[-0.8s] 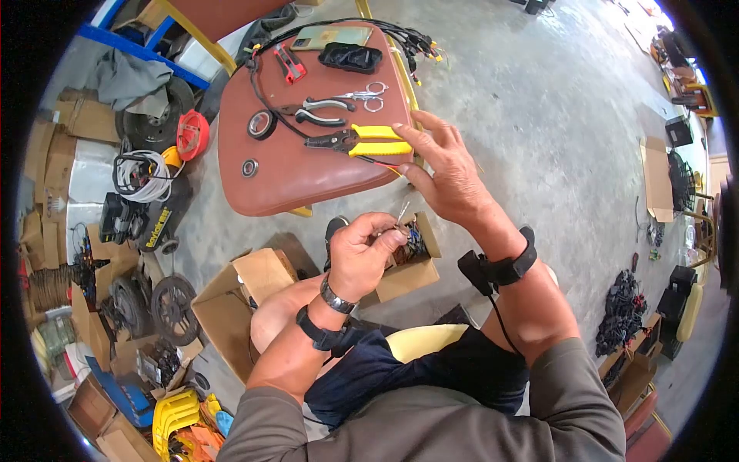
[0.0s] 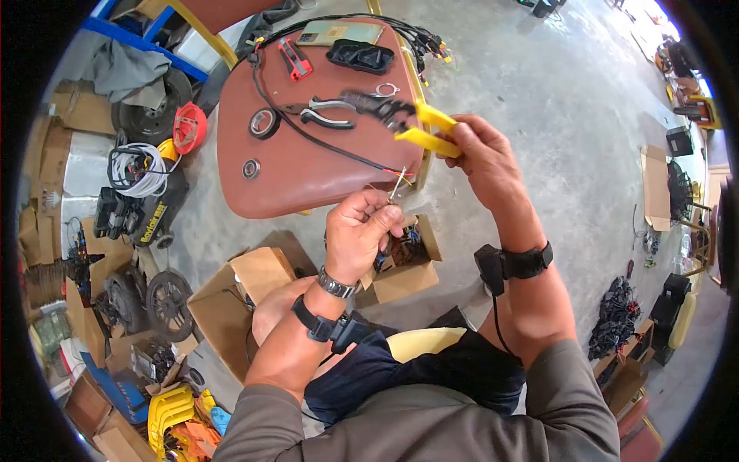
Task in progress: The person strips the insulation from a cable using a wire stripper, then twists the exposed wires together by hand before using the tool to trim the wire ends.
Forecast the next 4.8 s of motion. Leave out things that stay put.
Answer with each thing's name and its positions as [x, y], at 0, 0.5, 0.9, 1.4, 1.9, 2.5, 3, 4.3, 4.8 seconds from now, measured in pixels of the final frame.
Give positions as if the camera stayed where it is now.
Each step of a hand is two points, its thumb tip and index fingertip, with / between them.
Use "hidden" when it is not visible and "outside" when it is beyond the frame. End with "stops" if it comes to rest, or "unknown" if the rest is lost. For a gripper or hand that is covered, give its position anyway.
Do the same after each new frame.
yellow-handled wire stripper: [410, 120] [489, 194] [480, 251] [482, 245] [483, 243] [491, 246] [482, 242] [484, 238] [428, 165]
short thin cable piece with exposed wires: [393, 195] [409, 192] [431, 193] [435, 195] [435, 200] [439, 205] [434, 203] [420, 191] [413, 207]
left hand: [395, 208]/[393, 205] [411, 203]/[413, 198] [433, 204]/[434, 192] [435, 208]/[437, 196] [434, 212]/[435, 197] [437, 217]/[442, 205] [432, 216]/[437, 203] [425, 202]/[424, 192] [420, 216]/[414, 207]
right hand: [457, 126]/[442, 125] [493, 228]/[476, 208] [496, 274]/[478, 261] [497, 267]/[478, 256] [501, 259]/[484, 252] [508, 260]/[495, 258] [500, 260]/[484, 252] [505, 253]/[489, 246] [449, 184]/[437, 169]

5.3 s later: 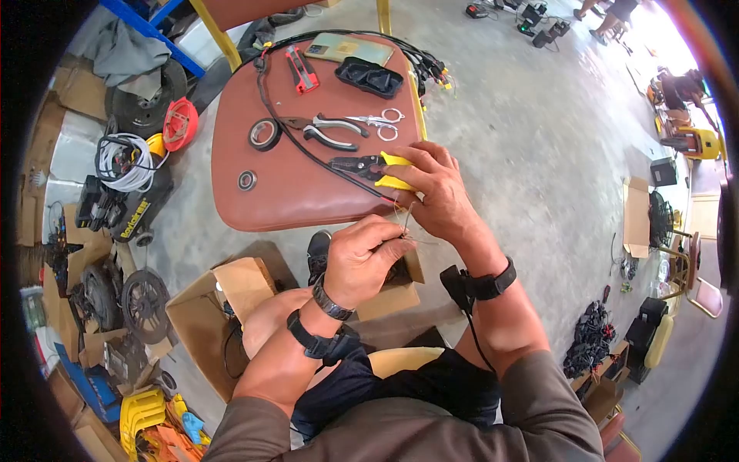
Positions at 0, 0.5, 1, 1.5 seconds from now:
short thin cable piece with exposed wires: [405, 232] [434, 246] [476, 280] [477, 289]
left hand: [412, 246]/[404, 234] [428, 257]/[428, 249] [461, 295]/[458, 292] [465, 304]/[459, 303]
right hand: [403, 191]/[390, 173] [441, 223]/[427, 212] [487, 272]/[485, 270] [490, 294]/[487, 288]

